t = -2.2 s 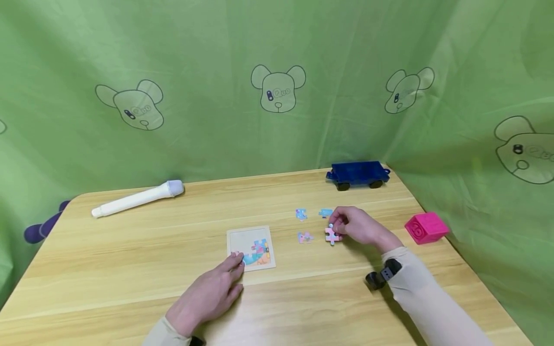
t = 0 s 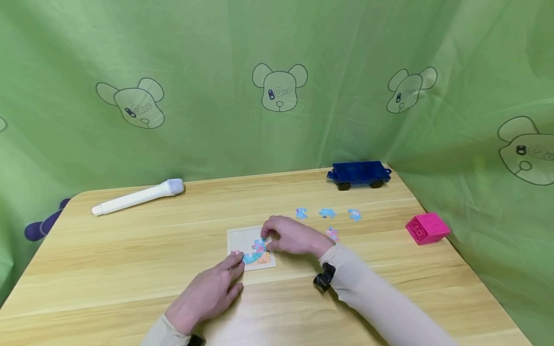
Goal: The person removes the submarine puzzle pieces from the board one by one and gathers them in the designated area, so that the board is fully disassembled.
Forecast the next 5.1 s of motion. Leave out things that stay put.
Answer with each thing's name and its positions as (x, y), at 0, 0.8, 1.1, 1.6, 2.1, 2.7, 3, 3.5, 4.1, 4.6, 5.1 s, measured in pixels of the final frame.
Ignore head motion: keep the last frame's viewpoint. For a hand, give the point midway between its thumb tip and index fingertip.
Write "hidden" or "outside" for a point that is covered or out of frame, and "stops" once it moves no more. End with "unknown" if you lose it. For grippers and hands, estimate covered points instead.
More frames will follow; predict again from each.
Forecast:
pink and blue puzzle piece: (260, 245) (259, 244) (259, 245) (259, 244) (266, 247) (291, 239) (306, 233) (340, 229) (358, 235) (362, 236) (363, 237)
right hand: (278, 241) (269, 245) (270, 245) (272, 244) (277, 243) (302, 232) (317, 227) (351, 223) (370, 228) stops

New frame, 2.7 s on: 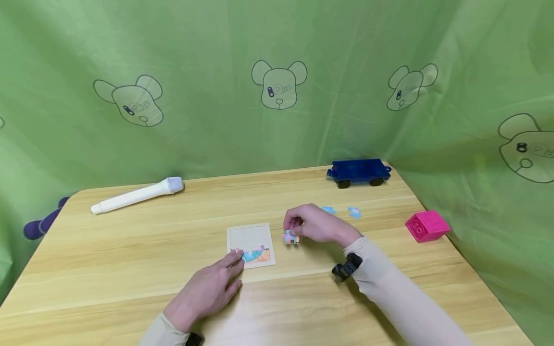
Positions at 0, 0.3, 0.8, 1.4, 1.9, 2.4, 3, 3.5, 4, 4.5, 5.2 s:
pink and blue puzzle piece: (291, 237) (305, 232) (340, 227) (358, 233) (361, 234) stops
left hand: (257, 269) (257, 269) (256, 269) (257, 269) (257, 269) (257, 269) (257, 269) (256, 269) (256, 268) (251, 272) (246, 272)
right hand: (302, 230) (316, 225) (351, 221) (370, 226) (372, 228) (371, 226) (324, 220) (274, 241) (262, 250) (261, 254) (251, 254)

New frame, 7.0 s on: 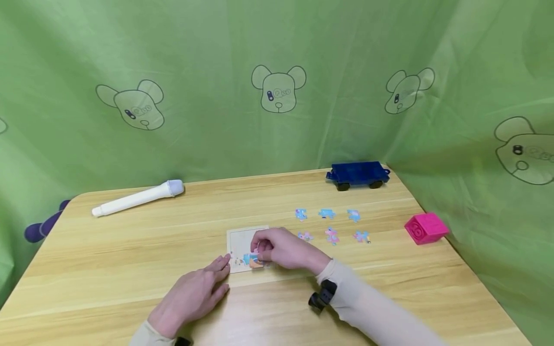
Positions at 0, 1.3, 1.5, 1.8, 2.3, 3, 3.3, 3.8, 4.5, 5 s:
multicolored corner puzzle piece: (256, 260) (308, 262) stops
left hand: (245, 273) (245, 273) (245, 273) (245, 273) (245, 273) (245, 273) (245, 273) (246, 265) stops
right hand: (269, 252) (320, 253) (322, 255) (323, 255) (320, 250) (267, 251) (263, 255) (264, 257) (263, 257) (262, 252)

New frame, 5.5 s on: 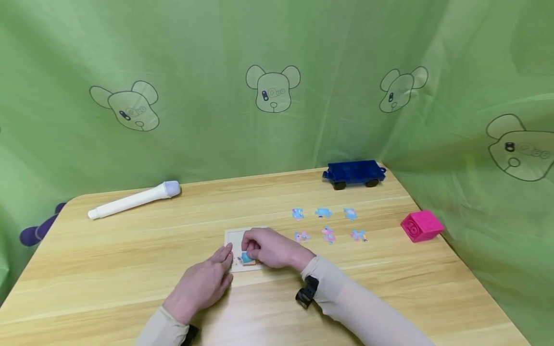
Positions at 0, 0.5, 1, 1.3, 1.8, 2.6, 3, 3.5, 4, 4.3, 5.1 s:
blue puzzle piece with orange edge: (248, 259) (283, 253) (319, 251) (335, 256) (335, 259) stops
orange corner puzzle piece: (260, 257) (260, 257) (260, 257) (260, 257) (260, 257) (260, 257) (260, 257) (258, 256) (257, 255) (257, 254) (272, 254)
right hand: (261, 251) (294, 246) (332, 245) (347, 249) (348, 253) (322, 239) (289, 240) (269, 253) (271, 255) (271, 255) (281, 248)

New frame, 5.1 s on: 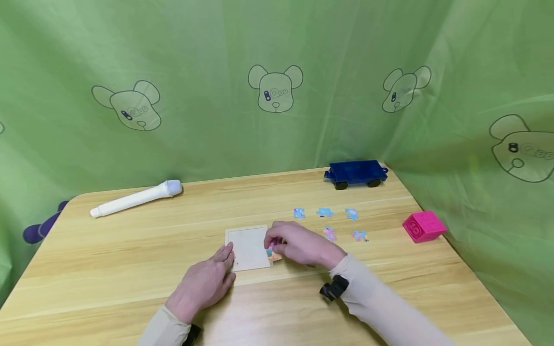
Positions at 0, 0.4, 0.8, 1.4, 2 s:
orange corner puzzle piece: (274, 254) (296, 252) (326, 252) (366, 261) (368, 260)
right hand: (283, 247) (305, 243) (336, 243) (375, 251) (376, 251)

